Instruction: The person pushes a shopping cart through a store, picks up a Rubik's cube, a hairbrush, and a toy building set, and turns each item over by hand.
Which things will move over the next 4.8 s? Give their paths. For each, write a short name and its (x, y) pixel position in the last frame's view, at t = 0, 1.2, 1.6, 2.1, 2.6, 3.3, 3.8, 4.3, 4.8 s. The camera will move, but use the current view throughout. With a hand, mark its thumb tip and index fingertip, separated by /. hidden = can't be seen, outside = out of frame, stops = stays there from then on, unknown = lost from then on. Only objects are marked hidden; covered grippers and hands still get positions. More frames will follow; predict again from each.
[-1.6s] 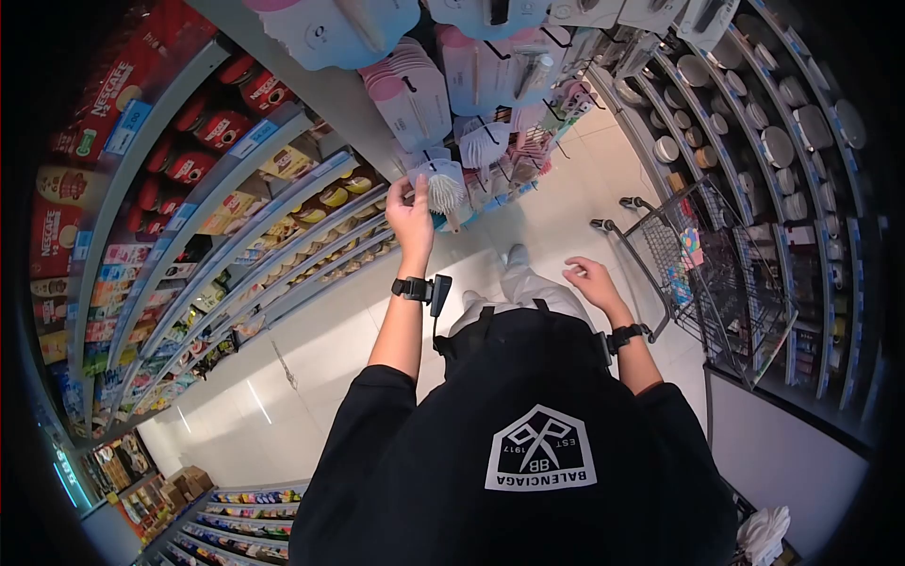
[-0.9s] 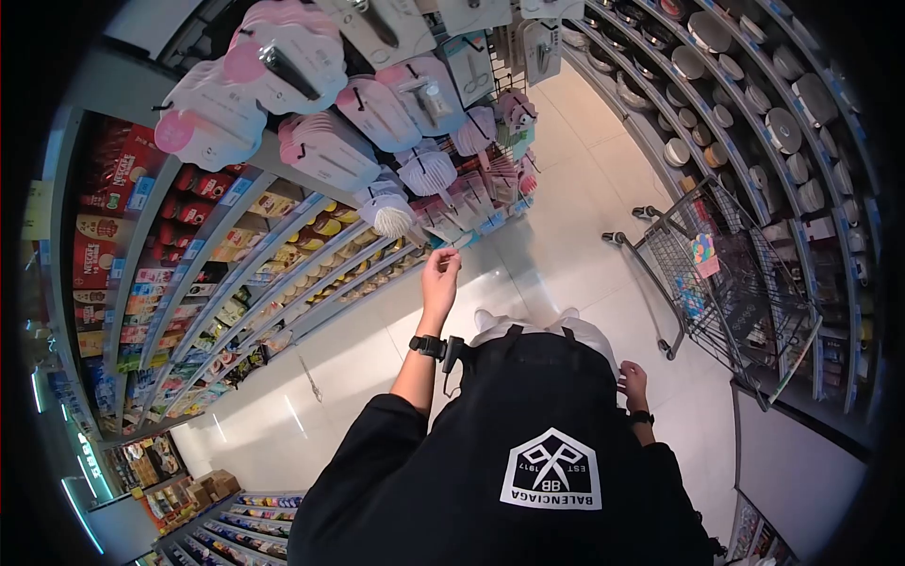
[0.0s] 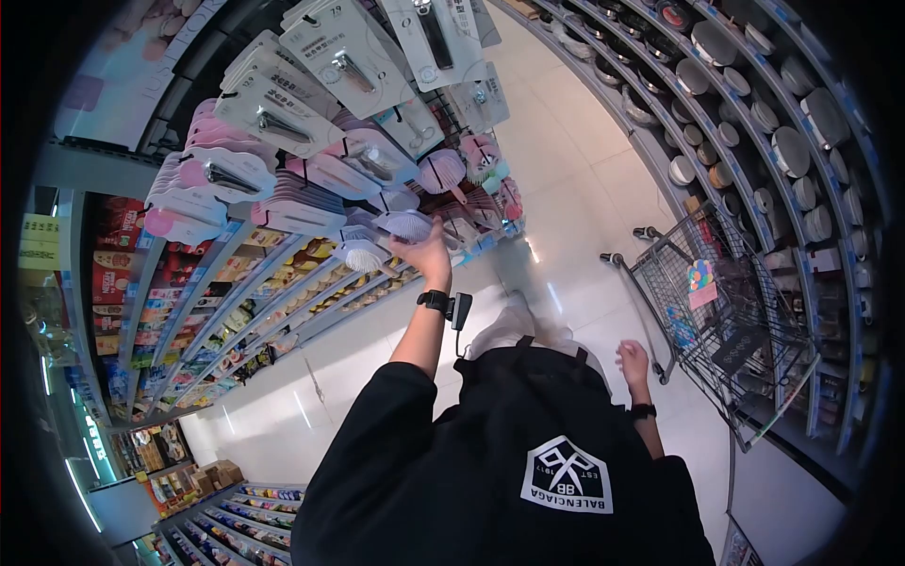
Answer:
purple packaged hairbrush: (406, 225) (463, 215) (464, 203) (390, 199) (390, 199) (390, 199) hidden hidden hidden
wire shopping cart: (718, 318) (718, 318) (718, 318) (720, 320) (713, 313) (687, 233) (625, 130) (568, 72) (521, 41)
left hand: (436, 217)/(393, 232) (433, 205)/(428, 203) (458, 203)/(444, 196) (494, 285)/(475, 281) (574, 331)/(561, 316) (635, 264)/(626, 253) (674, 185)/(659, 177) (605, 100)/(584, 95) (543, 38)/(531, 40)
right hand: (619, 348)/(620, 342) (478, 245)/(479, 249) (490, 236)/(495, 230) (752, 406)/(764, 406) (747, 436)/(763, 428) (734, 354)/(742, 343) (721, 181)/(723, 173) (654, 80)/(649, 79) (596, 25)/(595, 26)

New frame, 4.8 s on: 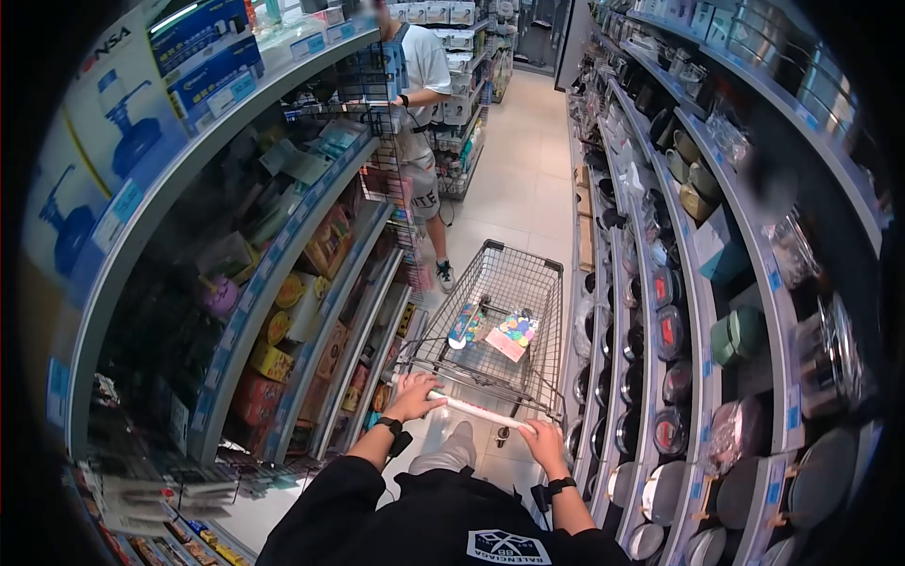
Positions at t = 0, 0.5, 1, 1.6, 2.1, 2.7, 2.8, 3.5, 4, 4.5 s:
wire shopping cart: (495, 328) (507, 251) (530, 212) (517, 183) (514, 168) (512, 160) (509, 161) (510, 167) (519, 169) (519, 169)
toy building set bag with blue header: (465, 325) (465, 325) (465, 325) (465, 325) (465, 325) (465, 325) (465, 325) (503, 168) (532, 138) (539, 137)
left hand: (446, 403)/(441, 388) (480, 310)/(470, 307) (493, 249)/(485, 250) (498, 202)/(491, 207) (492, 170)/(487, 175) (501, 164)/(493, 163) (501, 164)/(493, 163) (498, 161)/(491, 164) (507, 139)/(510, 147) (545, 142)/(533, 146)
right hand: (520, 430)/(528, 422) (545, 335)/(552, 331) (559, 271)/(563, 273) (551, 222)/(555, 225) (540, 193)/(544, 195) (517, 192)/(519, 193) (512, 191)/(512, 182) (507, 167)/(507, 169) (535, 132)/(532, 131) (538, 126)/(527, 116)

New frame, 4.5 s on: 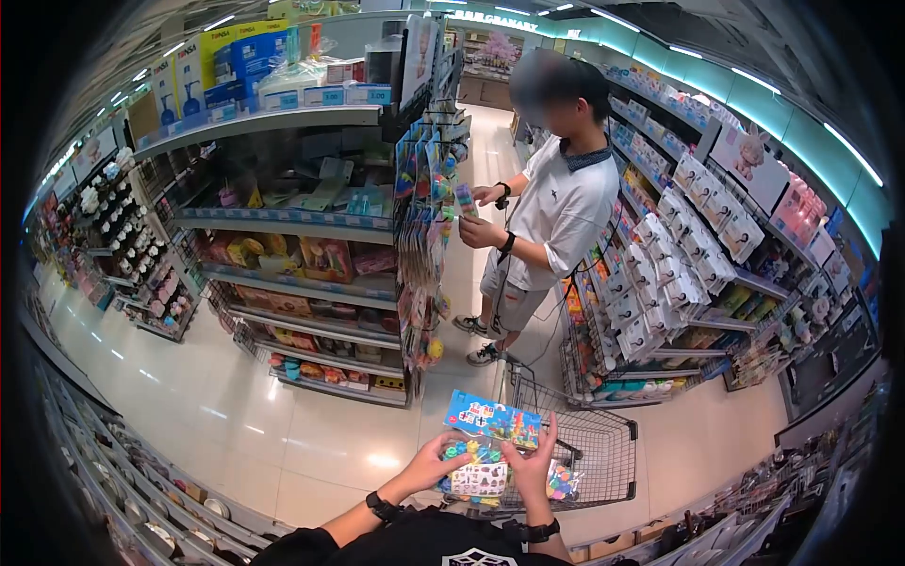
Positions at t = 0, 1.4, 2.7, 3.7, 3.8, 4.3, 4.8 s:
toy building set bag with blue header: (486, 447) (482, 425) (472, 397) (458, 385) (467, 391) (483, 409) (494, 415)
left hand: (471, 457)/(469, 441) (473, 453)/(480, 441) (481, 451)/(461, 421) (444, 441)/(446, 410) (457, 451)/(452, 413) (487, 471)/(484, 442) (501, 480)/(519, 451)
right hand: (513, 441)/(536, 417) (530, 436)/(542, 407) (509, 443)/(508, 416) (494, 472)/(497, 445) (502, 461)/(508, 428) (495, 459)/(514, 414) (508, 449)/(529, 414)

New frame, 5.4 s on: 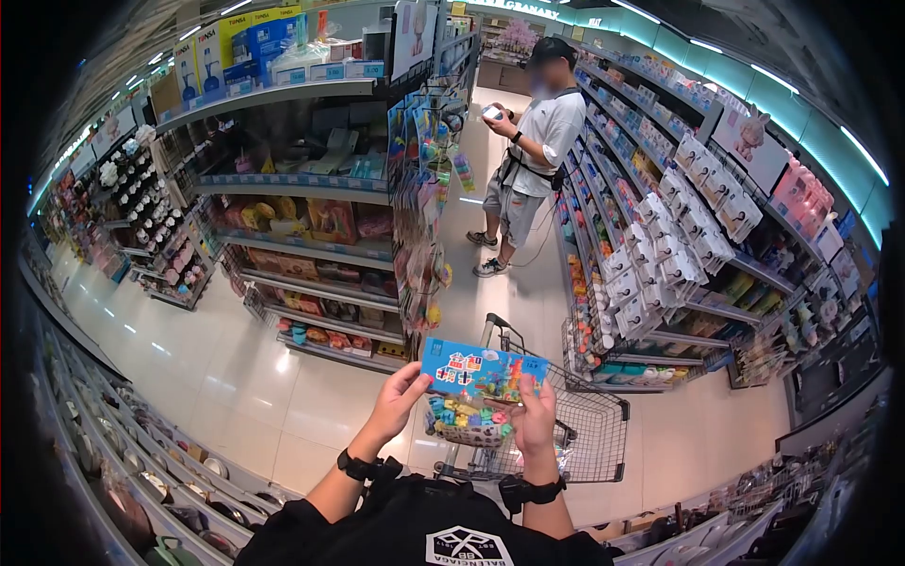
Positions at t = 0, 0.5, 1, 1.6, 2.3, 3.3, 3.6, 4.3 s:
toy building set bag with blue header: (479, 389) (458, 396) (454, 405) (442, 409) (443, 377) (509, 341) (513, 355) (487, 350)
left hand: (427, 376)/(436, 364) (418, 380)/(432, 378) (147, 293)/(117, 300) (405, 429)/(399, 411) (433, 387)/(413, 355) (486, 392)/(473, 347) (476, 399)/(465, 359) (436, 351)/(453, 345)
right hand: (528, 375)/(516, 369) (497, 386)/(497, 374) (478, 394)/(478, 388) (461, 403)/(463, 395) (461, 415)/(463, 392) (545, 345)/(546, 325) (550, 356)/(541, 347) (483, 413)/(490, 384)

